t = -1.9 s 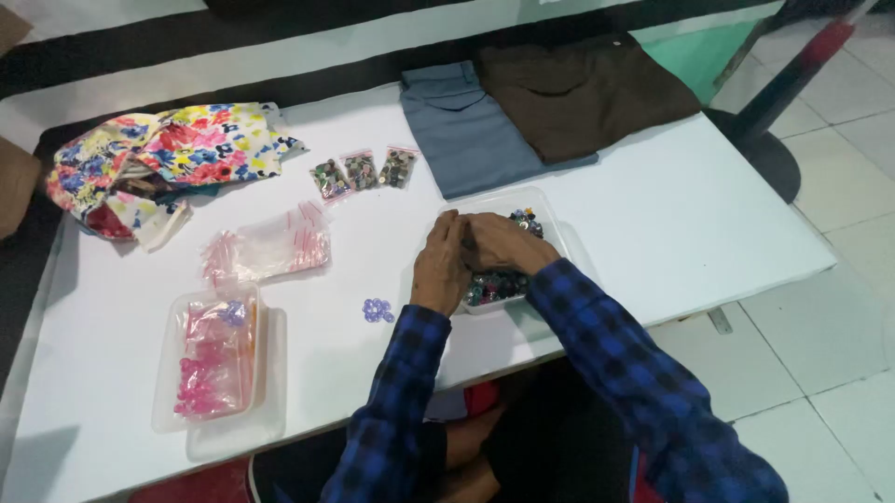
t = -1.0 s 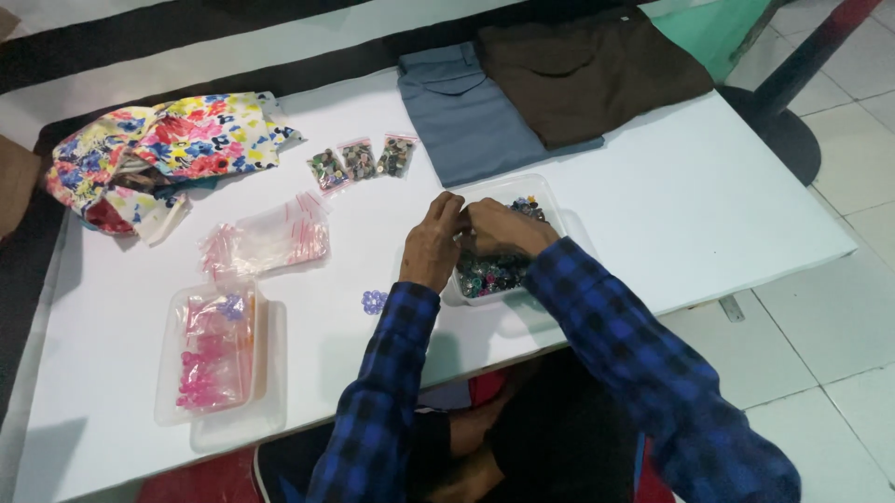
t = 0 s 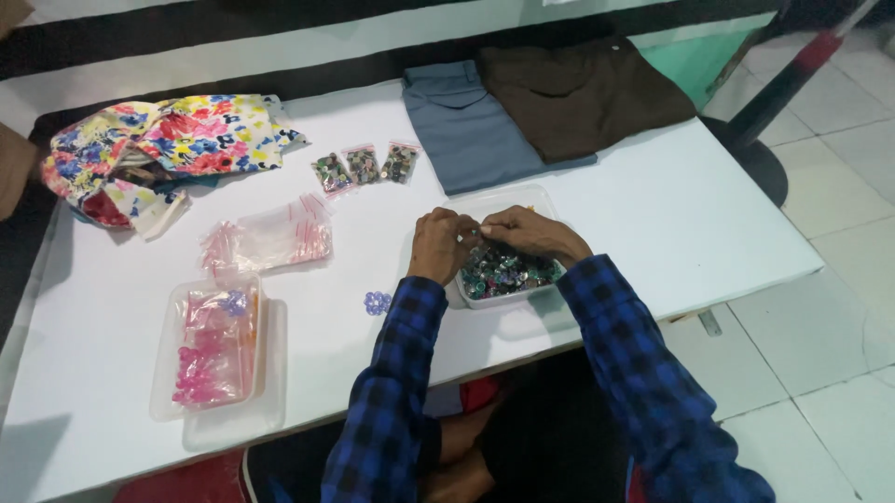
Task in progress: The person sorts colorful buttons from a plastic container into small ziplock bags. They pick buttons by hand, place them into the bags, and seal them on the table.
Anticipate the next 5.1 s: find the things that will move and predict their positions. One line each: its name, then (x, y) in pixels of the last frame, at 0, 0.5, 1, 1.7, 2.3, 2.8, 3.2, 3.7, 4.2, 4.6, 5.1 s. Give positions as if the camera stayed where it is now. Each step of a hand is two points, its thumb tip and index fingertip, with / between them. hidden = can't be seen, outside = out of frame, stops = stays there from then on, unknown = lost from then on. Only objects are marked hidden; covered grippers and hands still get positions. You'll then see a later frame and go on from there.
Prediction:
right hand: (486, 231)/(477, 238) (490, 231)/(479, 226) (489, 240)/(485, 230) (494, 247)/(494, 238) (505, 234)/(500, 237) (486, 226)/(490, 220) (488, 234)/(490, 229) (503, 242)/(499, 246) (483, 246)/(483, 243) (493, 241)/(485, 243) (504, 245)/(495, 229)

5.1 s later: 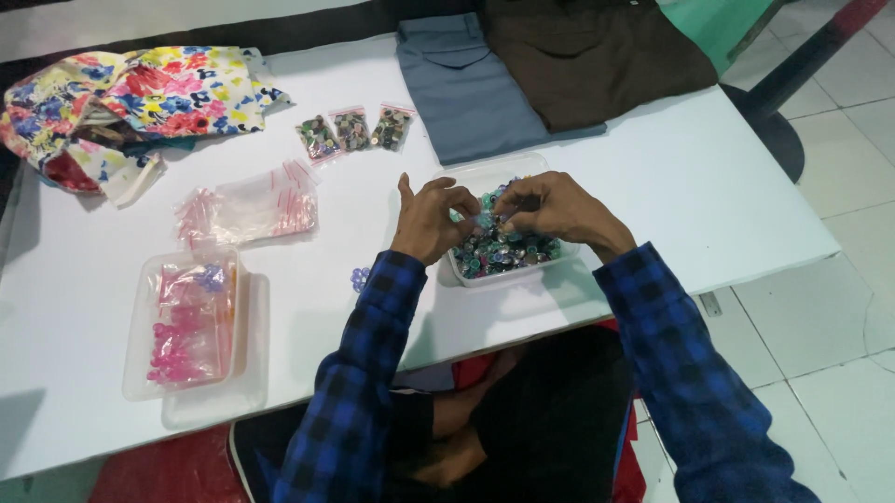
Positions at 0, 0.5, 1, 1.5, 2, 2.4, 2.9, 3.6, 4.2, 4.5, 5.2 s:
single purple button: hidden hidden hidden hidden hidden hidden hidden hidden hidden (468, 202) (449, 196)
single purple button: hidden hidden hidden hidden hidden hidden hidden hidden hidden (480, 204) (455, 198)
left hand: (473, 224)/(479, 216) (469, 216)/(472, 207) (455, 218)/(462, 207) (460, 219)/(464, 208) (462, 214)/(462, 203) (458, 206)/(460, 199) (454, 209)/(459, 198) (459, 213)/(463, 204) (463, 210)/(467, 202) (465, 209)/(469, 202) (447, 201)/(451, 190)
right hand: (504, 229)/(494, 211) (496, 220)/(490, 211) (488, 232)/(480, 231) (487, 223)/(482, 218) (482, 218)/(491, 216) (479, 229)/(482, 225) (472, 229)/(479, 225) (487, 212)/(475, 211) (492, 195)/(484, 189) (487, 211)/(476, 190) (461, 203)/(454, 189)

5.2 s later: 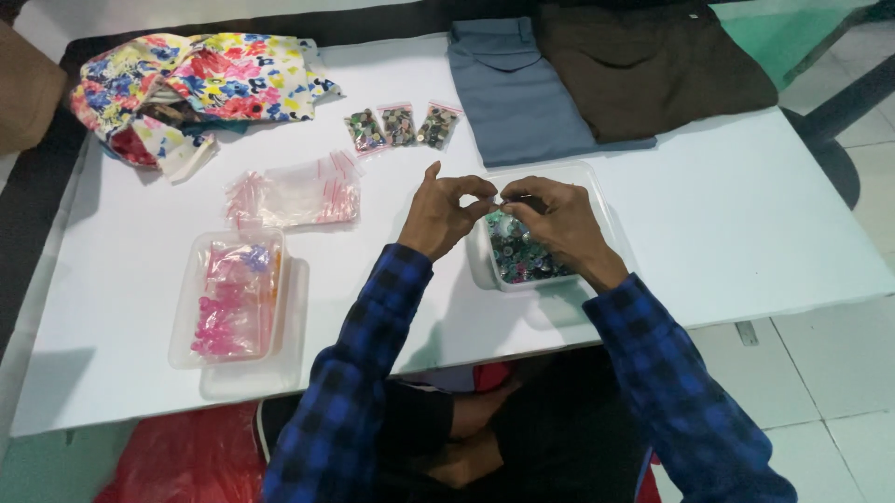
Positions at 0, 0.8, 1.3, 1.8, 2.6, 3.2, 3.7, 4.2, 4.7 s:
small clear ziplock bag: hidden hidden hidden hidden hidden (325, 180) (303, 175) (356, 234) (378, 252)
single purple button: (495, 200) (381, 316) (392, 295) hidden hidden hidden hidden hidden hidden
single purple button: (502, 203) (423, 307) (409, 289) hidden hidden hidden hidden hidden hidden
left hand: (492, 205)/(498, 194) (390, 320)/(381, 311) (399, 298)/(390, 281) (399, 295)/(394, 269) (360, 231)/(310, 203) (376, 245)/(325, 204) (383, 228)/(316, 200) (340, 232)/(341, 227) (361, 251)/(353, 247)
right hand: (507, 208)/(502, 193) (425, 306)/(424, 301) (409, 297)/(410, 280) (407, 295)/(401, 269) (337, 193)/(331, 173) (348, 199)/(346, 178) (337, 165)/(327, 163) (357, 208)/(360, 225) (385, 254)/(384, 252)

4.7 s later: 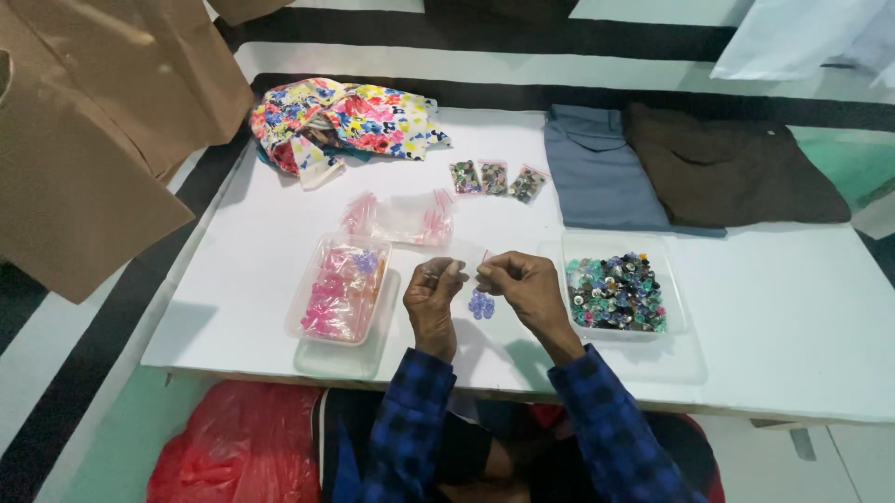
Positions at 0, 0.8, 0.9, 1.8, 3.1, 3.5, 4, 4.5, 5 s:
small clear ziplock bag: (471, 267) (487, 280) (483, 279) (505, 325) (444, 302) (458, 296) (466, 293) (467, 289) (445, 282)
left hand: (458, 263)/(451, 259) (481, 276)/(486, 274) (476, 277)/(483, 273) (499, 331)/(502, 325) (441, 296)/(440, 293) (449, 300)/(448, 294) (457, 301)/(457, 296) (459, 297)/(457, 291) (437, 285)/(438, 285)
right hand: (478, 269)/(476, 268) (507, 286)/(499, 275) (509, 290)/(494, 285) (524, 327)/(516, 331) (488, 310)/(482, 284) (492, 311)/(490, 301) (480, 287)/(475, 275) (481, 283)/(463, 265) (489, 300)/(477, 282)

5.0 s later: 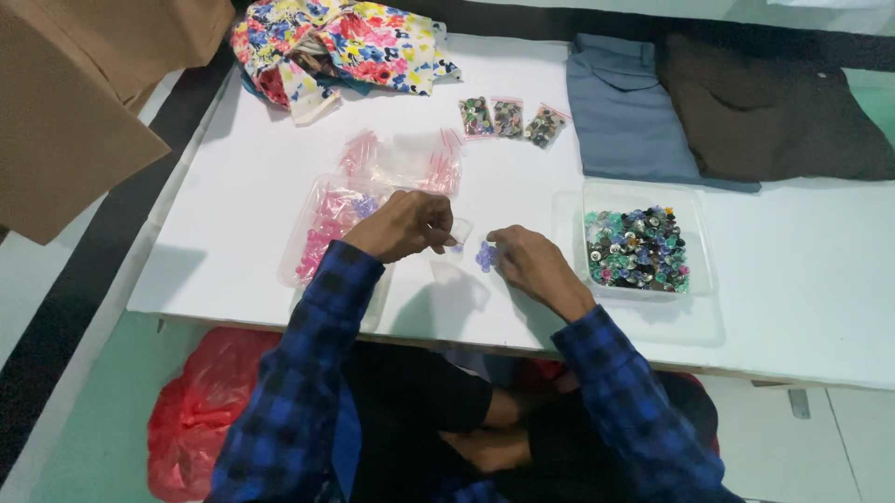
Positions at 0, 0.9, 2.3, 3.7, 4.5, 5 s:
small clear ziplock bag: (457, 236) (469, 244) (462, 237) (441, 232) (458, 238) (434, 228)
bunch of purple buttons: (485, 256) (485, 256) (480, 260) (443, 240) (460, 245) (434, 236)
left hand: (447, 239)/(449, 239) (462, 250)/(460, 243) (456, 247)/(454, 240) (436, 237)/(434, 233) (456, 246)/(451, 241) (430, 235)/(428, 231)
right hand: (502, 256)/(490, 236) (486, 233)/(473, 217) (498, 265)/(488, 256) (480, 268)/(476, 253) (459, 226)/(457, 213) (471, 254)/(472, 240)

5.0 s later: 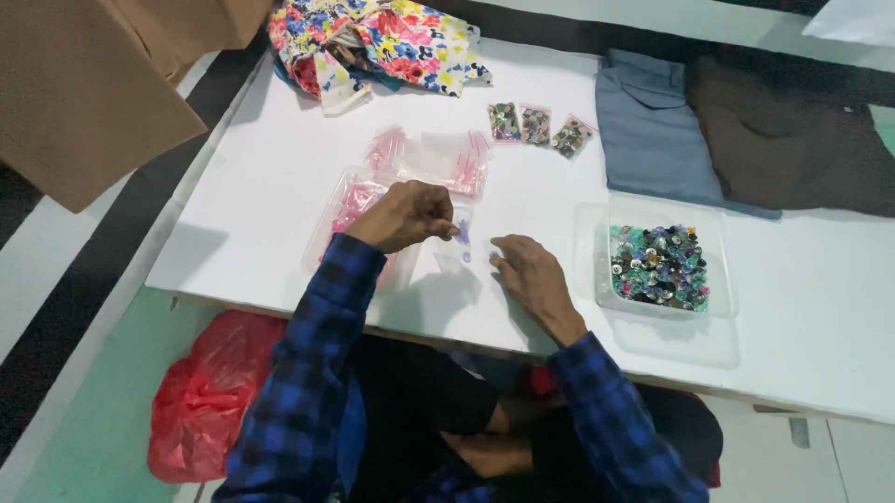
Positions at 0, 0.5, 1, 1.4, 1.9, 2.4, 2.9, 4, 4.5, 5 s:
small clear ziplock bag: (460, 226) (450, 226) (470, 227) (485, 231) (508, 233) (509, 249) (501, 249) (379, 210) (402, 212) (405, 212)
bunch of purple buttons: (461, 233) (451, 232) (472, 234) (486, 235) (508, 238) (507, 261) (500, 258) (379, 212) (401, 216) (402, 216)
left hand: (456, 232)/(454, 228) (442, 233)/(442, 228) (466, 239)/(465, 233) (478, 236)/(477, 232) (498, 242)/(500, 231) (505, 237)/(507, 217) (501, 239)/(503, 226) (347, 214)/(345, 190) (381, 222)/(378, 214) (369, 215)/(364, 202)
right hand: (493, 255)/(494, 241) (475, 271)/(462, 253) (485, 226)/(476, 207) (484, 245)/(483, 213) (521, 239)/(512, 236) (522, 241)/(521, 228) (510, 241)/(506, 227) (377, 243)/(381, 226) (407, 249)/(406, 227) (408, 251)/(403, 228)

